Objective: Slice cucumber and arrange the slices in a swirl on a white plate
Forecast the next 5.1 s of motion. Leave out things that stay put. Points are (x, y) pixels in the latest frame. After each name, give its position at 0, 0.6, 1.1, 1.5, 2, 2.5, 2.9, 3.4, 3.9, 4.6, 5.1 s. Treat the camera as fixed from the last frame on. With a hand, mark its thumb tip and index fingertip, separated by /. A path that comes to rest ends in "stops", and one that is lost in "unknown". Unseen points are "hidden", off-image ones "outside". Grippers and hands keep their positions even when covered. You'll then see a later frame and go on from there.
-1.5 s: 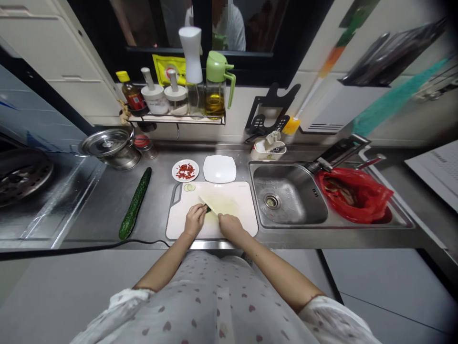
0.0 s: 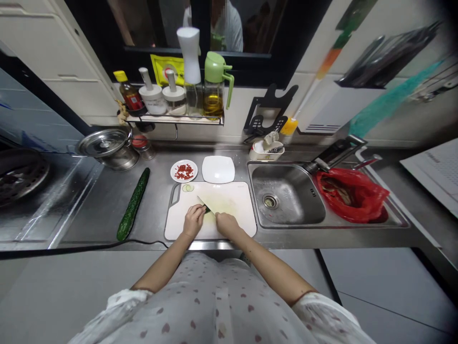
kitchen knife with black handle: (210, 209) (208, 208) (210, 210) (212, 211) (209, 208) (213, 212) (217, 214) (217, 209) (221, 211) (230, 211) (229, 208)
left hand: (204, 211)/(207, 208) (203, 211)/(207, 208) (203, 211)/(207, 208) (203, 211)/(207, 208) (203, 211)/(207, 208) (203, 211)/(207, 208) (204, 212)/(206, 209) (201, 210)/(203, 208) (214, 210)/(212, 199) (216, 213)/(215, 210) (214, 210)/(212, 211)
right hand: (220, 220)/(217, 220) (218, 216)/(214, 216) (221, 219)/(218, 219) (224, 222)/(220, 221) (219, 218)/(215, 216) (224, 223)/(221, 222) (227, 224)/(227, 224) (227, 221)/(227, 221) (230, 218)/(229, 217) (237, 215)/(232, 207) (241, 213)/(237, 204)

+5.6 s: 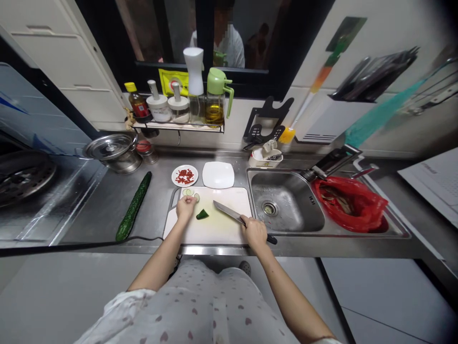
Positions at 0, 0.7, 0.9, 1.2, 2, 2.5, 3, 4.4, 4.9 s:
kitchen knife with black handle: (233, 214) (231, 214) (231, 213) (230, 214) (215, 212) (211, 214) stops
left hand: (196, 197)/(193, 201) (190, 192)/(189, 195) (190, 192)/(188, 194) (189, 194)/(188, 195) (201, 214)/(203, 211) stops
right hand: (243, 224)/(242, 219) (242, 226)/(240, 221) (242, 225)/(239, 221) (240, 223)/(238, 220) (223, 223)/(224, 224) (220, 225)/(220, 226) (219, 225)/(219, 226) (222, 231)/(220, 231) (219, 227)/(216, 226)

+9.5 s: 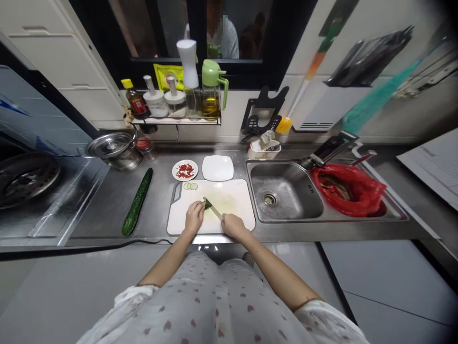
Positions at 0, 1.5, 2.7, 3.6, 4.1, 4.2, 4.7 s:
kitchen knife with black handle: (215, 211) (224, 208) (231, 203) (231, 201) (226, 200) (223, 202) (214, 207)
thin cucumber slice: hidden (214, 199) (198, 186) stops
left hand: (203, 207)/(206, 205) (216, 198)/(217, 196) (196, 188)/(195, 188) (196, 191)/(196, 190) (198, 204)/(200, 202) (201, 205)/(202, 203) (204, 207)/(206, 204)
right hand: (225, 221)/(223, 221) (229, 219)/(227, 207) (238, 216)/(238, 206) (238, 213)/(237, 208) (233, 211)/(234, 212) (231, 212)/(231, 214) (222, 217)/(224, 218)

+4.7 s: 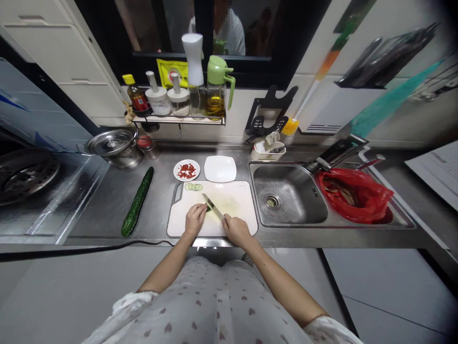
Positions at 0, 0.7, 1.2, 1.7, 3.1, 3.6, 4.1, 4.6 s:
right hand: (224, 220)/(225, 221) (223, 220)/(223, 220) (223, 220)/(222, 220) (223, 222)/(221, 221) (218, 217)/(215, 216) (222, 223)/(219, 222) stops

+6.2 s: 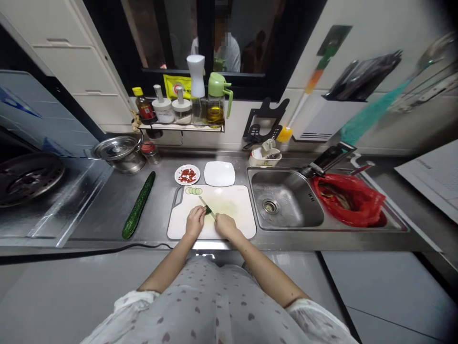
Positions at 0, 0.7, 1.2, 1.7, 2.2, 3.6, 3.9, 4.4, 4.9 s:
kitchen knife with black handle: (210, 209) (219, 216) (224, 210) (229, 212) (234, 213) stops
thin cucumber slice: hidden hidden (219, 204) (220, 203) (218, 202) (203, 193) stops
left hand: (204, 212)/(208, 210) (204, 211)/(206, 210) (201, 208)/(202, 206) (218, 203)/(219, 199) (219, 203)/(217, 202) (205, 198)/(204, 201) stops
right hand: (218, 220)/(217, 220) (229, 229)/(228, 230) (231, 222)/(231, 212) (233, 222)/(232, 210) (241, 223)/(240, 212) (243, 223)/(243, 215) stops

